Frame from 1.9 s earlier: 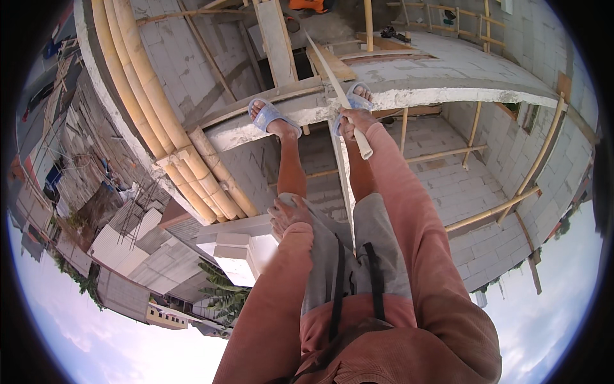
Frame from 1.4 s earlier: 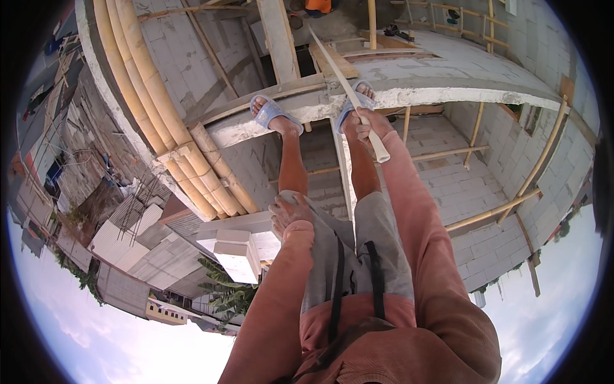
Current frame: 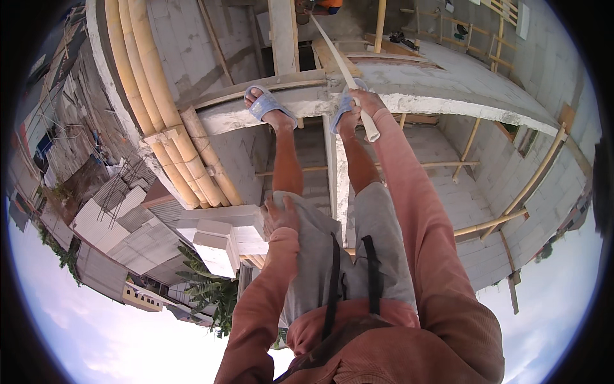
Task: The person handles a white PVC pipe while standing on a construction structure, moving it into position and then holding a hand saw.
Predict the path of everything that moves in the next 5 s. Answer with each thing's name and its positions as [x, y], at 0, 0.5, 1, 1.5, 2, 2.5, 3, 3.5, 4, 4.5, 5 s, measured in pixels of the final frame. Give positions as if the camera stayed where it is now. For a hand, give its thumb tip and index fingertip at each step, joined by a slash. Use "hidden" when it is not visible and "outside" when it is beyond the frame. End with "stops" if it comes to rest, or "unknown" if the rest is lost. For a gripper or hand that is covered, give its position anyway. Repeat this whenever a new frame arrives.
white PVC pipe: [349, 79] [349, 75] [343, 72] [344, 76] [413, 108] [442, 128] [499, 146] [523, 189] [490, 373] hidden hidden
orange mortar bucket: hidden hidden hidden hidden [288, 26] [275, 36] [276, 40] [279, 54] [208, 148] [232, 118] [195, 194]
left hand: [286, 198]/[270, 197] [289, 197]/[273, 197] [290, 197]/[273, 196] [351, 99]/[336, 71] [443, 117]/[421, 115] [537, 228]/[513, 220] [483, 282]/[429, 71] [511, 178]/[482, 149] unknown
right hand: [349, 91]/[350, 93] [350, 91]/[352, 95] [345, 88]/[350, 94] [361, 114]/[365, 112] [476, 169]/[446, 162] [392, 72]/[399, 72] [485, 87]/[467, 128] unknown

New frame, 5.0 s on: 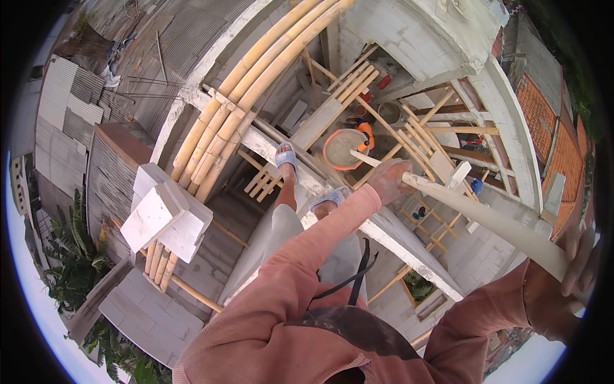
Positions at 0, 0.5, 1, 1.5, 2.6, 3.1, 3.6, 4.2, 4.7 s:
white PVC pipe: [460, 204] [430, 119] hidden hidden hidden [476, 131] [465, 206] [432, 247] [393, 236]
orange mortar bucket: [345, 150] [326, 141] [282, 100] [247, 70] [227, 62] [240, 72] stops
left hand: [413, 185]/[406, 176] [433, 136]/[413, 120] outside outside outside [416, 121]/[410, 114] [411, 175]/[407, 160] [403, 197]/[404, 201] [386, 209]/[387, 217]

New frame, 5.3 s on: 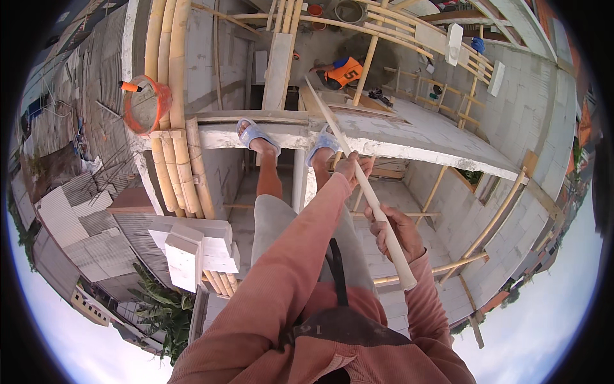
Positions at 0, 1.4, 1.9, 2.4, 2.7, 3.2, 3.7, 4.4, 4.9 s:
white PVC pipe: [363, 180] [337, 145] [333, 139] [331, 135] [332, 134] [334, 136] [337, 135] [335, 129] [330, 129]
left hand: [356, 152]/[361, 157] [282, 222]/[250, 201] stops
right hand: [388, 202]/[370, 208] [341, 161]/[340, 164] [333, 151]/[333, 155] [334, 147]/[332, 151] [335, 146]/[333, 149] [339, 149]/[337, 153] [344, 150]/[340, 155] [344, 146]/[340, 151] [337, 142]/[333, 150]

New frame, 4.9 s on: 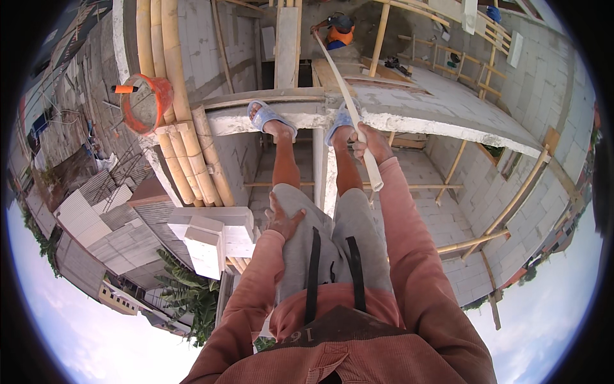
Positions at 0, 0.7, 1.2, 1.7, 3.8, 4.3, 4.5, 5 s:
white PVC pipe: [352, 109] [349, 111] [383, 129] [498, 162] [583, 261] hidden hidden [505, 294]
hand saw with orange handle: hidden hidden hidden hidden [214, 156] [237, 189] [255, 228] [311, 131]
left hand: [304, 213]/[268, 193] [306, 211]/[269, 194] [354, 143]/[332, 109] [464, 150]/[493, 134] unknown
right hand: [361, 124]/[356, 134] [358, 125]/[355, 133] [405, 140]/[385, 132] [571, 191]/[528, 156] unknown

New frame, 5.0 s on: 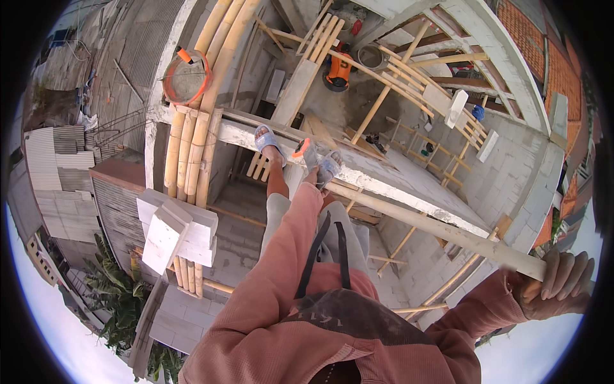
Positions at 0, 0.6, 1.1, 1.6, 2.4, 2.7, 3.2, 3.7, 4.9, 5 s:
white PVC pipe: [441, 228] [438, 220] [442, 205] [451, 221] [423, 103] [382, 94] [370, 124] [353, 141] [355, 86] [355, 86]
hand saw with orange handle: [310, 158] [304, 135] [289, 134] [280, 140] [283, 148] [276, 155] [281, 159] [283, 161] [287, 144] [271, 143]
left hand: [316, 161]/[328, 173] [308, 160]/[310, 175] [286, 159]/[295, 173] [272, 146]/[278, 155] [285, 174]/[286, 180] [276, 179]/[281, 184] [279, 187]/[285, 196] [276, 188]/[283, 197] [250, 173]/[243, 173] [228, 156]/[225, 156]

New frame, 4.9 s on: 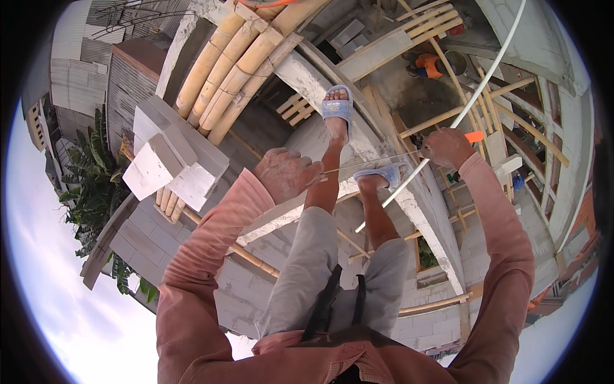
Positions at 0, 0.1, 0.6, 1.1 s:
hand saw with orange handle: [389, 158] [366, 141] [286, 50] [279, 36]
left hand: [320, 178]/[308, 169] [296, 133]/[287, 124] [232, 96]/[219, 89] [237, 94]/[225, 87]
right hand: [428, 153]/[436, 152] [426, 150]/[436, 150] [317, 66]/[334, 64] [276, 39]/[283, 40]

